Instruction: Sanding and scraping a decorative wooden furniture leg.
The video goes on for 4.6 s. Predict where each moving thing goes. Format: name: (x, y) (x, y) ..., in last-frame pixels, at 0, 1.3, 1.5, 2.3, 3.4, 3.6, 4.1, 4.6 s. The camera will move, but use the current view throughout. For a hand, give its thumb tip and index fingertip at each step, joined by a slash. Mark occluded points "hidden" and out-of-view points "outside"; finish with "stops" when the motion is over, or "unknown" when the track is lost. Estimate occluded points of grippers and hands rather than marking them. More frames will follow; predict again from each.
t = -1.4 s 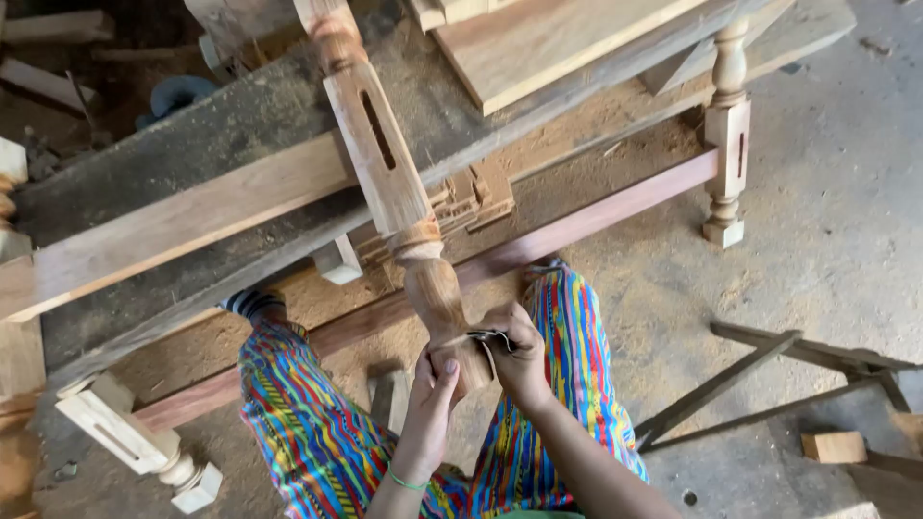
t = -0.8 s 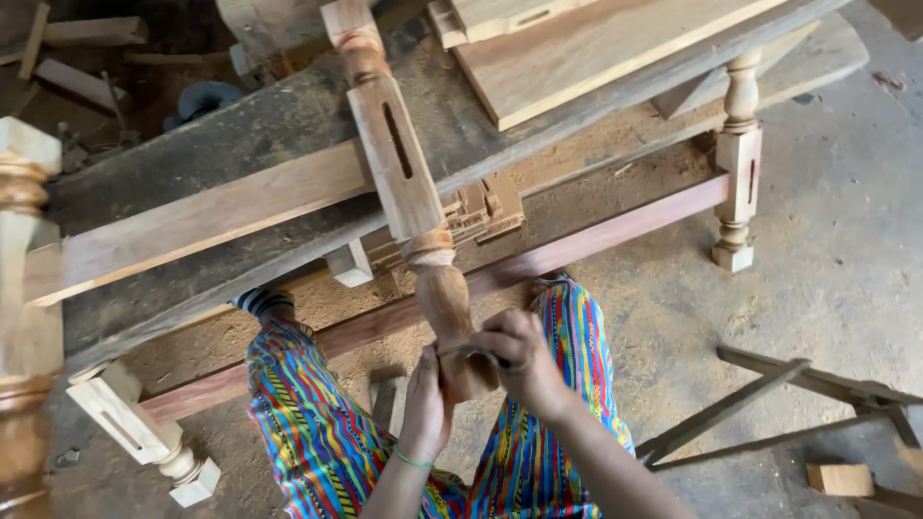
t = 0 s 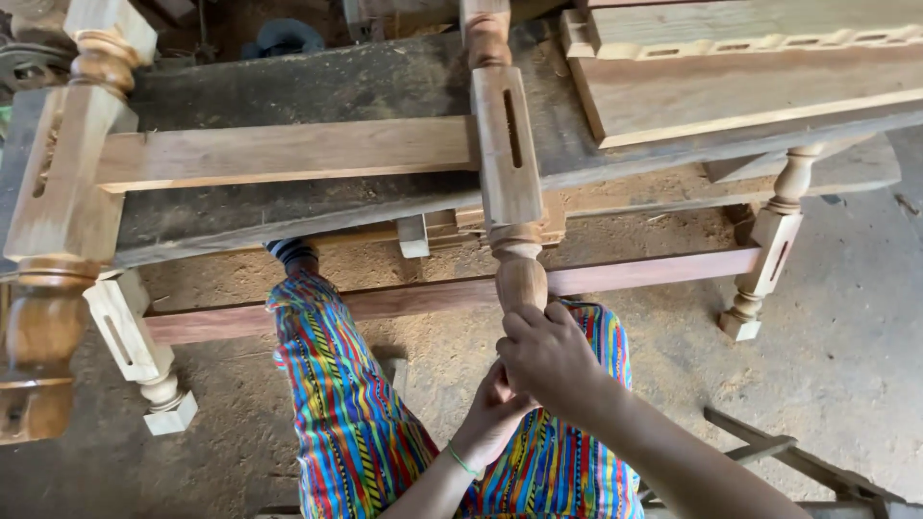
folded dark sandpaper: hidden (558, 347) (564, 346) (551, 350) (478, 367) (483, 340) (477, 352) (473, 353)
left hand: (541, 395)/(541, 356) (502, 334)/(508, 320) (506, 337)/(513, 321) (484, 337)/(519, 334) (486, 350)/(486, 335) (500, 329)/(499, 319) (469, 347)/(461, 328) (484, 359)/(483, 345)
right hand: (513, 356)/(515, 349) (553, 345)/(548, 334) (544, 341)/(549, 332) (539, 347)/(541, 340) (521, 353)/(520, 341) (549, 350)/(546, 338) (531, 360)/(531, 348) (540, 348)/(532, 344)

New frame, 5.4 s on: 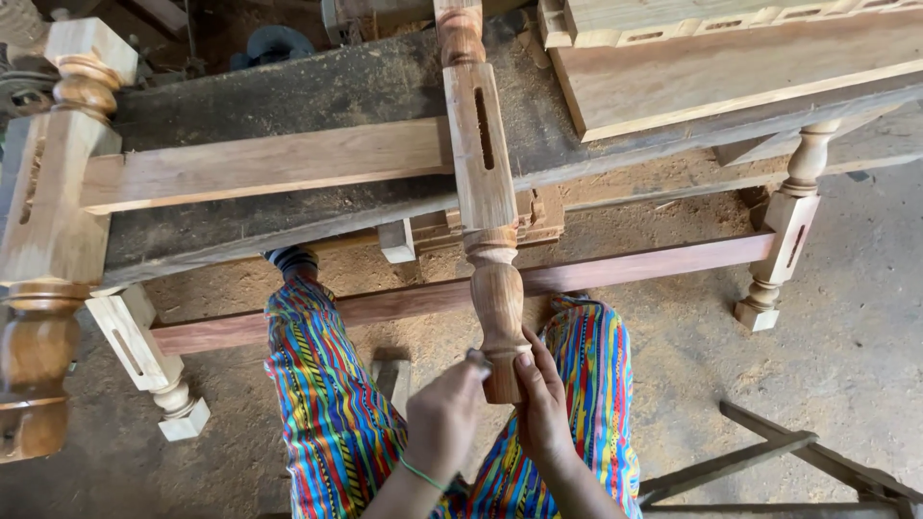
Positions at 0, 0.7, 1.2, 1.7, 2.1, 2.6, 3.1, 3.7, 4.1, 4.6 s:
folded dark sandpaper: (479, 360) (483, 355) (486, 357) (454, 377) (455, 388) (482, 415) (504, 401) (527, 406) (515, 413) (491, 395)
left hand: (479, 371)/(480, 341) (470, 363)/(478, 346) (485, 355)/(486, 344) (461, 367)/(466, 354) (442, 374)/(445, 358) (501, 447)/(492, 387) (518, 419)/(495, 364) (528, 419)/(533, 361) (504, 405)/(520, 365) (506, 394)/(513, 358)
right hand: (525, 359)/(520, 328) (525, 357)/(518, 329) (531, 357)/(520, 329) (536, 357)/(518, 331) (537, 376)/(510, 369) (548, 381)/(524, 352) (548, 380)/(520, 353) (537, 384)/(523, 356) (545, 378)/(521, 350) (542, 377)/(523, 347)

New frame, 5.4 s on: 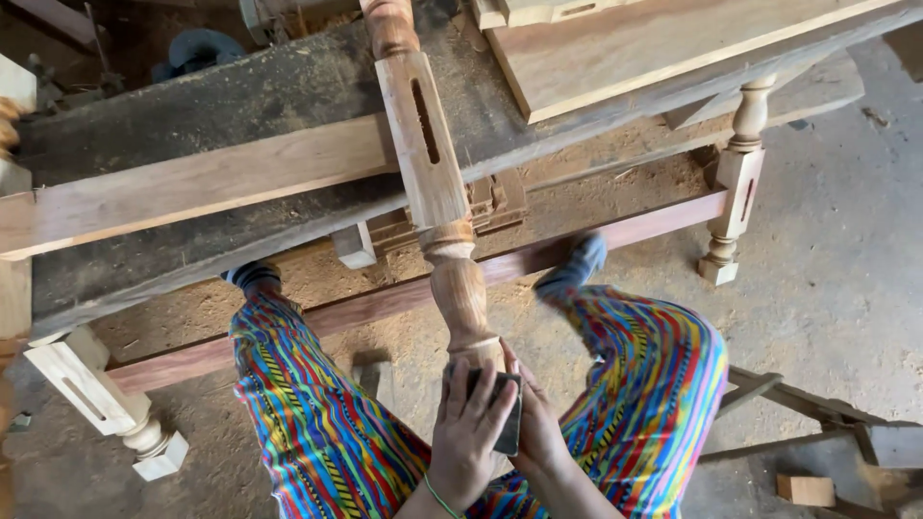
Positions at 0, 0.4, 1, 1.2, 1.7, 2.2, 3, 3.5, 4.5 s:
folded dark sandpaper: (493, 411) (505, 409) (500, 396) (499, 426) (475, 390) (476, 409) (454, 395) (464, 416) (506, 345)
left hand: (509, 419)/(517, 383) (511, 410)/(516, 366) (498, 412)/(512, 366) (501, 446)/(506, 402) (483, 402)/(476, 356) (483, 433)/(478, 393) (456, 406)/(456, 379) (454, 402)/(454, 372) (442, 335)/(468, 319)
right hand: (515, 367)/(497, 341) (525, 374)/(504, 347) (526, 375)/(498, 355) (526, 376)/(502, 352) (528, 375)/(499, 349) (528, 372)/(499, 347) (534, 371)/(459, 375) (503, 396)/(488, 392) (513, 363)/(510, 334)

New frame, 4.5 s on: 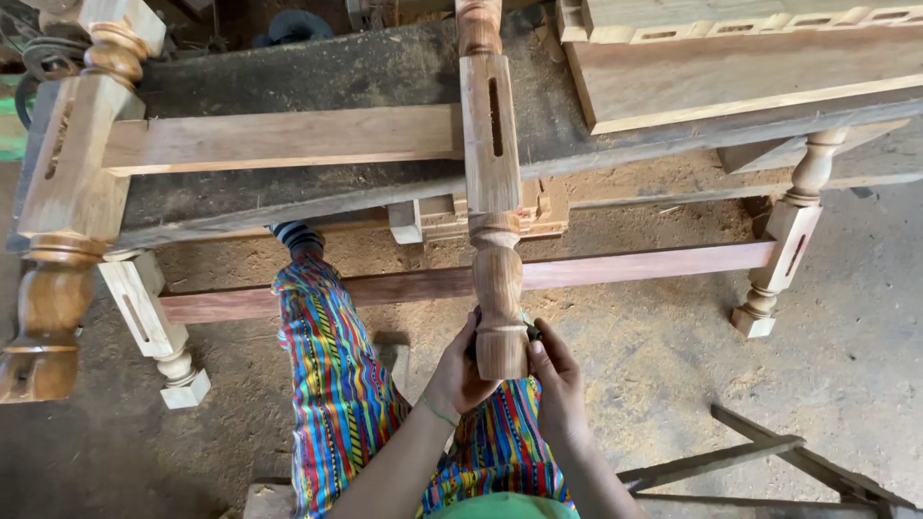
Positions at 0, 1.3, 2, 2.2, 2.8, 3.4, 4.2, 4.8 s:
folded dark sandpaper: (531, 332) (511, 272) (511, 278) (510, 305) (503, 302) (480, 286) (479, 261) (486, 252)
left hand: (471, 315)/(497, 304) (520, 306)/(506, 259) (517, 313)/(510, 274) (502, 341)/(507, 298) (489, 298)/(495, 283) (469, 279)/(476, 262) (465, 314)/(476, 296) (526, 357)/(472, 284)
right hand: (536, 349)/(535, 323) (540, 353)/(515, 338) (538, 318)/(516, 302) (532, 338)/(514, 329) (518, 312)/(524, 269) (465, 321)/(499, 271) (490, 292)/(477, 269) (487, 276)/(485, 268)

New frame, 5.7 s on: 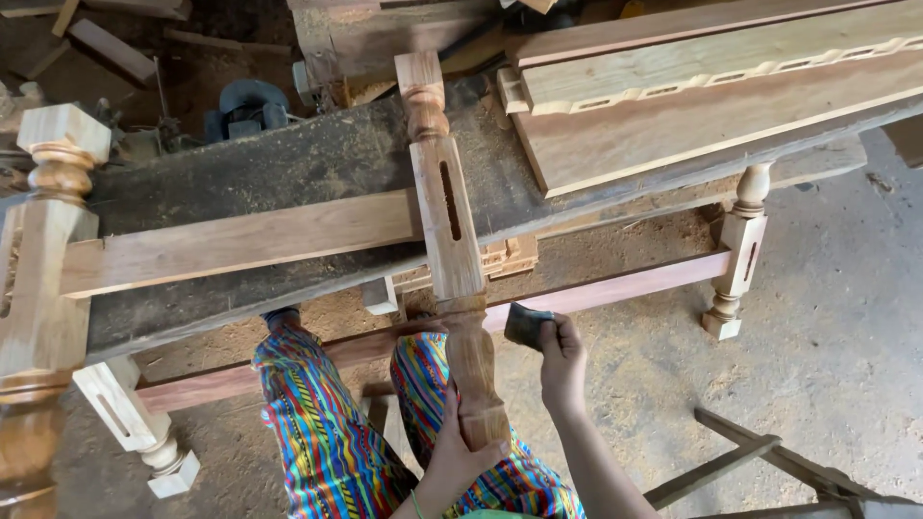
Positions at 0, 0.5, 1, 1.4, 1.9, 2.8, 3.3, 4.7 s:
folded dark sandpaper: (526, 326) (500, 317) (495, 319) (486, 308) (504, 307) (489, 313) hidden (490, 320)
left hand: (505, 442)/(461, 371) (454, 325)/(450, 313) (462, 298)/(445, 307) (460, 300)/(446, 304) (462, 305)/(442, 310) (455, 305)/(440, 311) (485, 358)/(467, 320) (456, 335)/(438, 309)
right hand: (547, 326)/(538, 319) (503, 322)/(498, 309) (492, 319)/(488, 310) (500, 299)/(477, 296) (512, 301)/(491, 293) (486, 304)/(473, 296) (442, 323)/(440, 312) (496, 324)/(481, 304)

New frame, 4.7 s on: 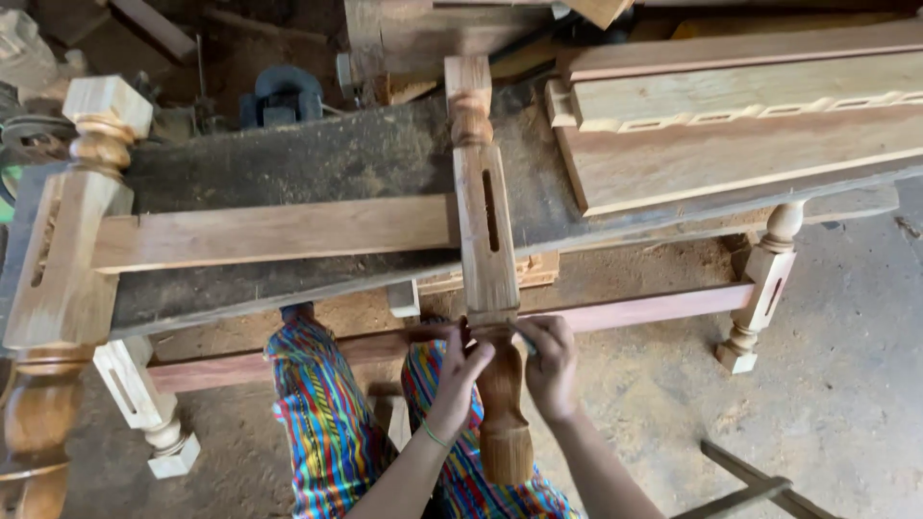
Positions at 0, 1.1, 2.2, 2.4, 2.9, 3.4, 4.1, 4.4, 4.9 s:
folded dark sandpaper: (522, 337) (515, 335) (521, 337) (521, 337) (470, 340) (465, 346) (466, 343) (471, 342) (520, 336)
left hand: (488, 350)/(466, 319) (492, 306)/(466, 301) (467, 345)/(486, 348) (470, 342)/(472, 328) (461, 328)/(465, 328) (458, 335)/(467, 330) (457, 329)/(461, 355) (468, 333)/(474, 332) (474, 338)/(497, 343)
right hand: (528, 342)/(514, 320) (515, 340)/(516, 319) (519, 338)/(515, 319) (502, 347)/(517, 317) (499, 344)/(493, 332) (491, 344)/(503, 324) (501, 341)/(504, 327) (503, 340)/(486, 342) (503, 342)/(516, 322)

